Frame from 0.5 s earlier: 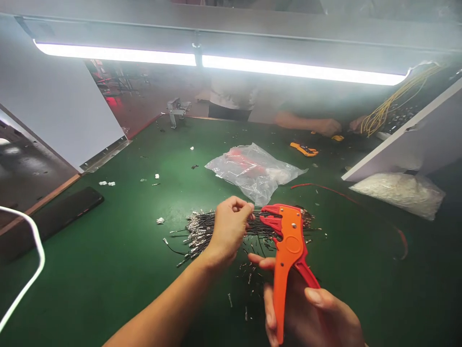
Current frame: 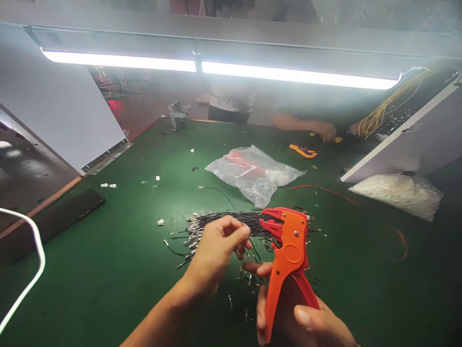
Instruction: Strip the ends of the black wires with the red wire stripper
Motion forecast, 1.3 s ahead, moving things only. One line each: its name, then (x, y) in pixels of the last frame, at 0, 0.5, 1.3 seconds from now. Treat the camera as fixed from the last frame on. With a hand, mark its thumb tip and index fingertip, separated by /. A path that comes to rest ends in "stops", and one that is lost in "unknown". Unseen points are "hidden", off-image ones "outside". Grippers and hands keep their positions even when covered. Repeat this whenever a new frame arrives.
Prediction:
red wire stripper: (292, 251) (292, 267) (303, 255)
single black wire: (231, 202) (204, 196) (224, 263)
left hand: (256, 229)/(249, 240) (232, 209)/(225, 210) (255, 254)/(265, 249)
right hand: (301, 310)/(261, 274) (300, 273)/(256, 296) (308, 330)/(267, 279)

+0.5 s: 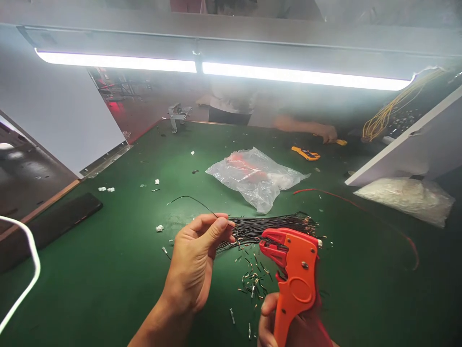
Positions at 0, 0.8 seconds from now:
red wire stripper: (299, 281) (311, 269)
single black wire: (204, 205) (220, 289)
left hand: (234, 219)/(227, 219) (259, 269)/(272, 265)
right hand: (308, 288)/(261, 313) outside/(272, 294)

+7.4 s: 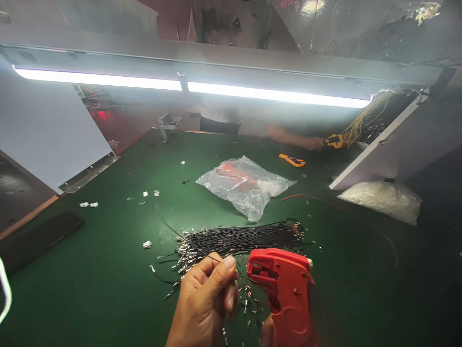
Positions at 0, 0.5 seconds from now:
left hand: (239, 254)/(226, 291) (234, 246)/(230, 271)
right hand: (265, 299)/(248, 287) (273, 330)/(256, 334)

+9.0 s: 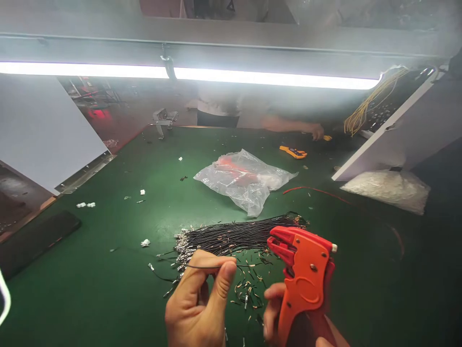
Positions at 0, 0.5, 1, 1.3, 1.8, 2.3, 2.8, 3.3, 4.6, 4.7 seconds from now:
red wire stripper: (305, 277) (310, 256) (286, 259) (296, 253) (293, 249) (291, 248) (281, 262) (274, 260) (291, 256) (286, 259)
single black wire: (177, 262) outside outside (260, 342) (256, 334) (221, 261) (215, 269) (226, 256) (194, 298) (185, 303)
left hand: (232, 263)/(235, 268) (278, 304)/(288, 303) (271, 300)/(283, 306) (273, 304)/(288, 309) (271, 306)/(282, 311) (263, 291)/(269, 304) (265, 279)/(270, 281) (255, 275)/(261, 288) (263, 284)/(259, 295) (250, 281)/(246, 296)

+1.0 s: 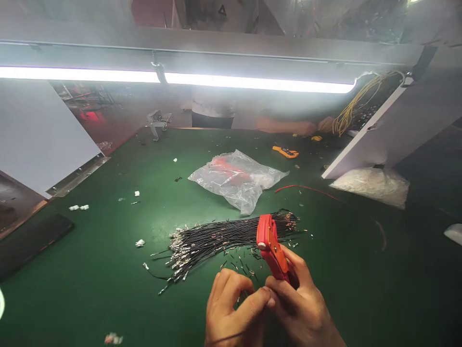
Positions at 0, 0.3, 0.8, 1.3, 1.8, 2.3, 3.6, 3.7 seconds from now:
red wire stripper: (274, 253) (284, 247) (282, 243) (279, 242) (269, 255) (264, 254) (278, 249) (273, 252)
single black wire: (213, 341) (248, 330) (244, 322) (212, 257) (207, 264) (218, 252) (185, 291) (176, 296)
left hand: (259, 290)/(270, 296) (261, 295)/(274, 298) (259, 297)/(268, 299) (252, 283)/(257, 295) (253, 272)/(258, 273) (244, 268)/(251, 280) (250, 275)/(247, 286) (239, 273)/(235, 288)
right hand: (270, 290)/(261, 290) (275, 279)/(264, 277) (274, 268)/(265, 265) (268, 266)/(260, 261) (264, 283)/(254, 281) (261, 285)/(250, 283) (270, 286)/(264, 292) (268, 288)/(259, 292)

